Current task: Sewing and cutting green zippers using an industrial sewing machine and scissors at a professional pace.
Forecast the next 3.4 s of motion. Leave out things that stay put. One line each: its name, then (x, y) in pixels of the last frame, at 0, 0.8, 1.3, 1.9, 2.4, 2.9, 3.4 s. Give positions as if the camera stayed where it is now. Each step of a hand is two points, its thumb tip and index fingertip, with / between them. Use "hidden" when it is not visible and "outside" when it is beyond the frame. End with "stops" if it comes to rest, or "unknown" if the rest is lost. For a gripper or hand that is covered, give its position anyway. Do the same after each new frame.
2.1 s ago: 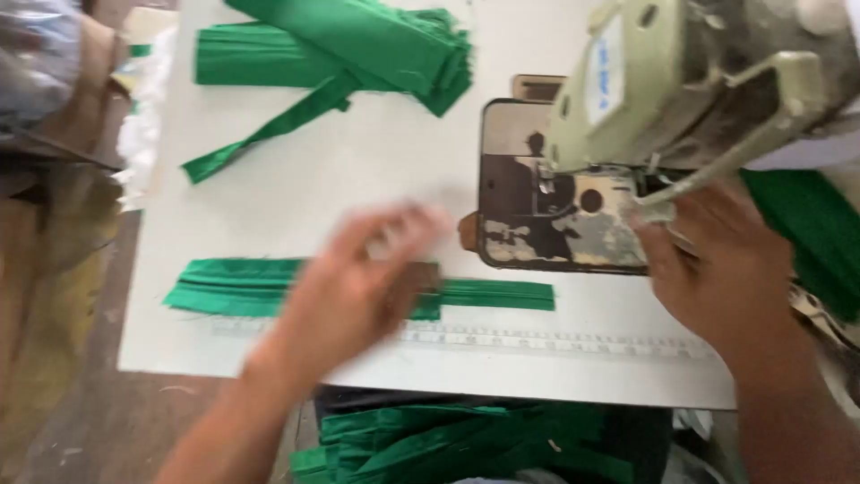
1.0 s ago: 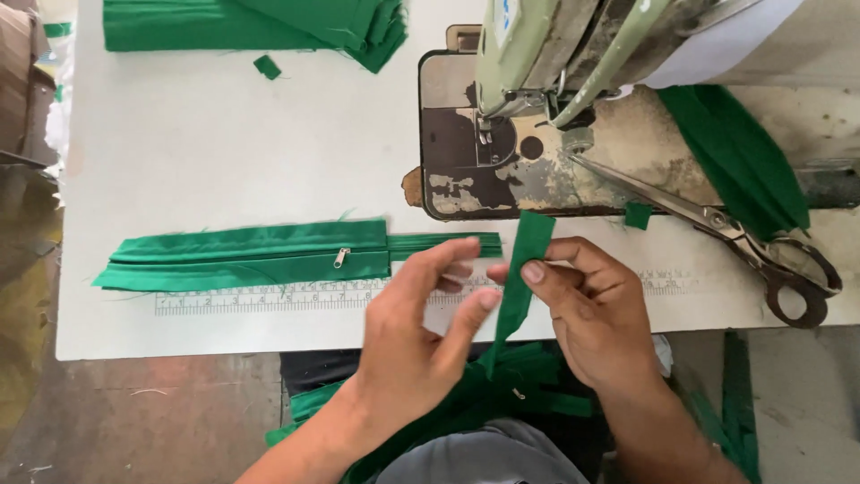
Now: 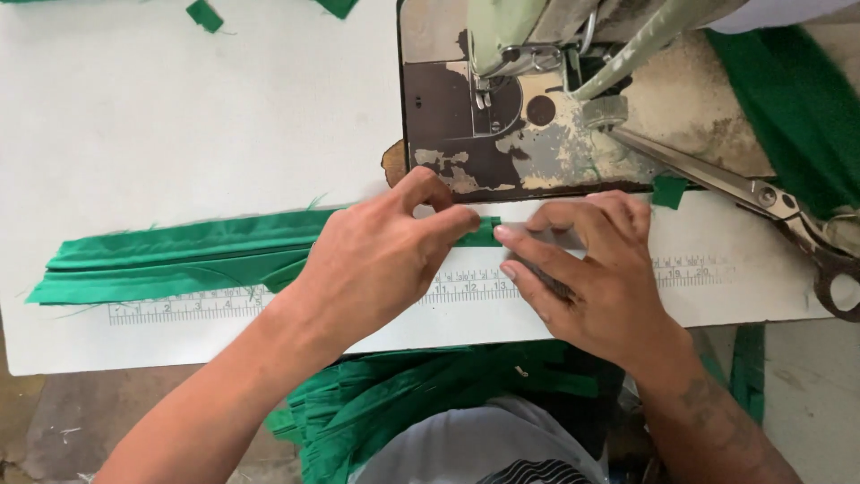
green zipper with fabric panels: (266, 249) (249, 174) (248, 131) (250, 133) (254, 127) stops
narrow green fabric strip: (464, 234) (420, 148) (266, 144) (265, 141) (269, 135) (266, 140) (273, 134)
left hand: (452, 225)/(470, 222) (455, 168)/(449, 145) (452, 132)/(466, 117) (448, 129)/(464, 116) (449, 130)/(468, 116) (447, 143)/(462, 127) (448, 127)/(464, 112)
right hand: (506, 267)/(499, 235) (480, 233)/(491, 160) (498, 185)/(502, 128) (563, 206)/(496, 187) (496, 213)/(483, 139) (486, 214)/(485, 138) (505, 203)/(489, 124)

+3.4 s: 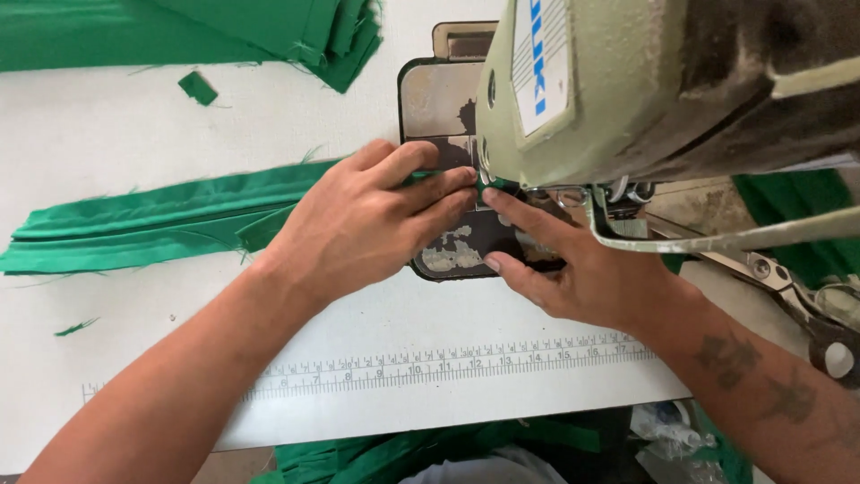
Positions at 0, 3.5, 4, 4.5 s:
green zipper with fabric panels: (250, 212) (231, 192) (214, 179) (125, 164)
narrow green fabric strip: (269, 229) (250, 214) hidden hidden
left hand: (448, 204)/(465, 191) (444, 117)/(466, 100) (455, 120)/(463, 100) (332, 30)/outside

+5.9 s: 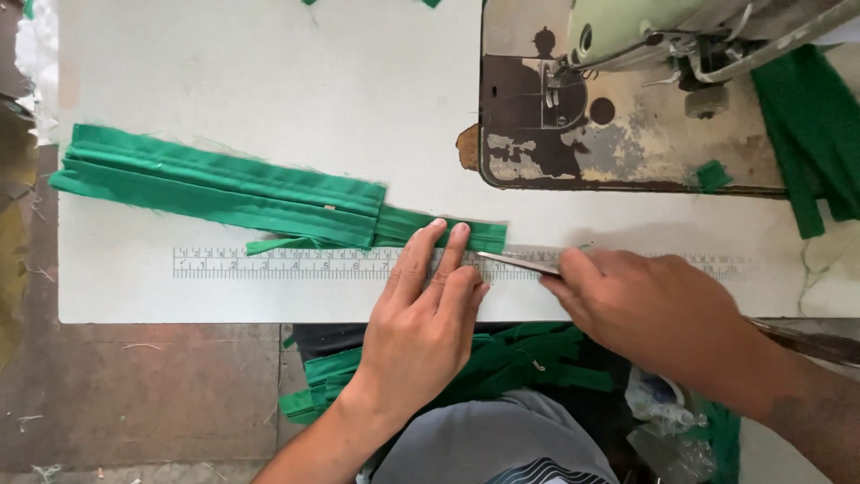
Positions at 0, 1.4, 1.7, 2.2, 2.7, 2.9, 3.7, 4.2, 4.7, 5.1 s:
green zipper with fabric panels: (285, 199) (313, 305) (296, 292) (263, 194) (323, 210) (324, 209) (334, 209) (356, 211) (360, 216) (379, 230)
narrow green fabric strip: (302, 243) (448, 200) (630, 161) (618, 244) (598, 206) (640, 192) (718, 197) (652, 233) (666, 166) (648, 294)
large metal scissors: (658, 298) (798, 215) stops
left hand: (486, 284)/(471, 286) (421, 142)/(421, 128) (435, 315)/(395, 244) (420, 169)/(415, 147) (536, 311)/(534, 237) (525, 297)/(534, 231) (527, 213)/(534, 205) (518, 264)/(558, 237) (528, 271)/(558, 235) (546, 293)/(558, 253)
right hand: (551, 296)/(593, 295) (534, 248)/(561, 128) (559, 214)/(544, 203) (621, 232)/(587, 240) (665, 224)/(634, 196) (539, 282)/(540, 214) (560, 220)/(566, 216) (650, 247)/(640, 222) (618, 246)/(636, 237) (561, 286)/(591, 238)

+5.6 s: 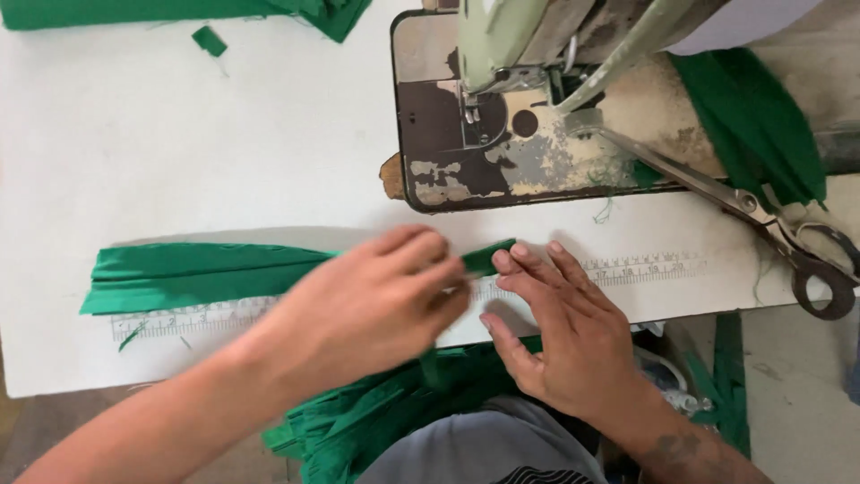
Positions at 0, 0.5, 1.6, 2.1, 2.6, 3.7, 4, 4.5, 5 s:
green zipper with fabric panels: (289, 268) (299, 345) (338, 249) (372, 336) (368, 343) (373, 343) (371, 345) (371, 341) (375, 339)
narrow green fabric strip: (464, 269) (435, 292) (478, 222) (450, 239) (474, 221) stops
large metal scissors: (747, 203) (747, 203) (747, 203) (747, 203) (747, 203) (614, 379) (599, 373) (583, 355) (586, 354)
left hand: (438, 313)/(462, 293) (398, 350)/(417, 300) (461, 248)/(473, 216) (437, 246)/(463, 215) (449, 260)/(480, 231) (459, 263)/(468, 238) (460, 265)/(467, 239) (460, 260)/(468, 239) (461, 258)/(468, 238)
right hand: (484, 317)/(497, 270) (476, 325)/(479, 269) (478, 295)/(491, 222) (480, 294)/(488, 228) (484, 302)/(490, 219) (672, 460)/(637, 392) (648, 474)/(622, 385) (616, 461)/(601, 374) (610, 455)/(602, 367)

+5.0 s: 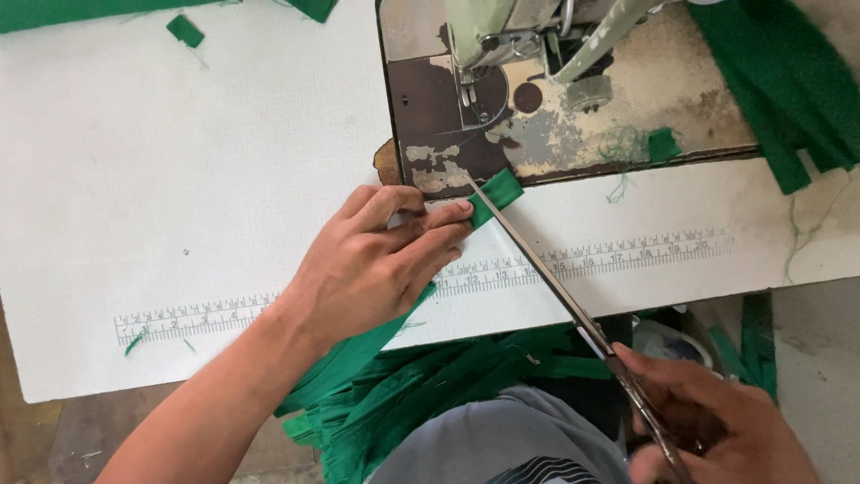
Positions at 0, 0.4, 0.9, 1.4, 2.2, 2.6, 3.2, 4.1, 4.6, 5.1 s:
green zipper with fabric panels: (374, 336) (327, 335) (281, 292) (255, 252) (244, 215) (254, 221) (250, 225) (462, 334) (465, 336) (475, 322)
narrow green fabric strip: (477, 207) (455, 219) (376, 199) (215, 114) stops
large metal scissors: (599, 342) (734, 231) (707, 125) stops
left hand: (461, 248)/(467, 226) (411, 252)/(441, 239) (366, 216)/(390, 206) (435, 283)/(449, 201) (444, 274)/(452, 177) (456, 273)/(462, 175) (452, 245)/(452, 179) (479, 219)/(459, 154) (485, 219)/(457, 165) (482, 208)/(446, 147)
right hand: (627, 446)/(617, 354) (724, 306)/(719, 242) (470, 304)/(464, 204) (484, 233)/(468, 157) (495, 162)/(518, 155) (500, 160)/(532, 149) (469, 192)/(483, 154) (482, 191)/(480, 149) (483, 189)/(480, 157) (497, 153)/(499, 126)

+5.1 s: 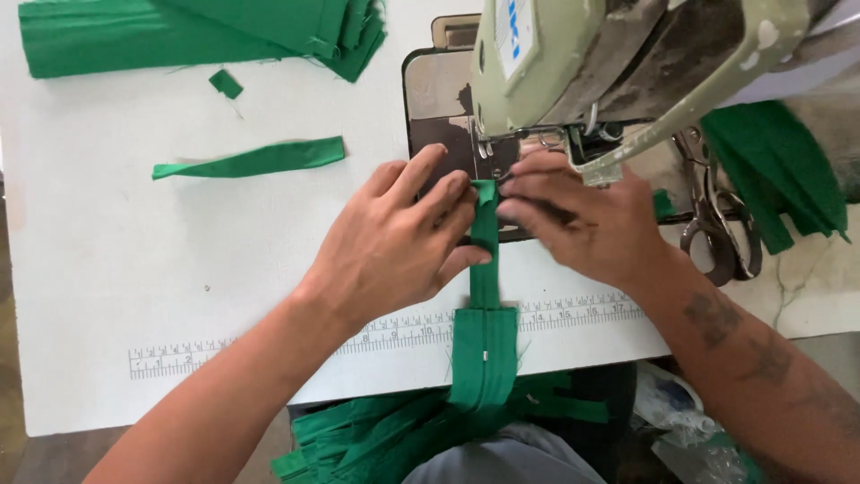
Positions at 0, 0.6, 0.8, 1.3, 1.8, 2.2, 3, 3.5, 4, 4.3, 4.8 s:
green zipper with fabric panels: (484, 366) (484, 364) (483, 365) (482, 366) (484, 368) (482, 368) (370, 275) (267, 217) (270, 213) stops
left hand: (494, 258)/(462, 200) (495, 254)/(476, 198) (488, 250)/(473, 199) (483, 194)/(472, 190) (477, 184)/(476, 185) (476, 205)/(470, 194) (369, 267)/(409, 235) (460, 261)/(453, 205) (461, 262)/(474, 193) (465, 270)/(471, 192) (465, 268)/(466, 197)
right hand: (507, 207)/(511, 183) (509, 198)/(501, 177) (504, 213)/(503, 188) (503, 209)/(498, 190) (502, 200)/(506, 186) (511, 216)/(498, 197) (494, 262)/(487, 213) (488, 271)/(477, 199) (493, 266)/(483, 194) (505, 212)/(497, 182) (499, 207)/(487, 194)

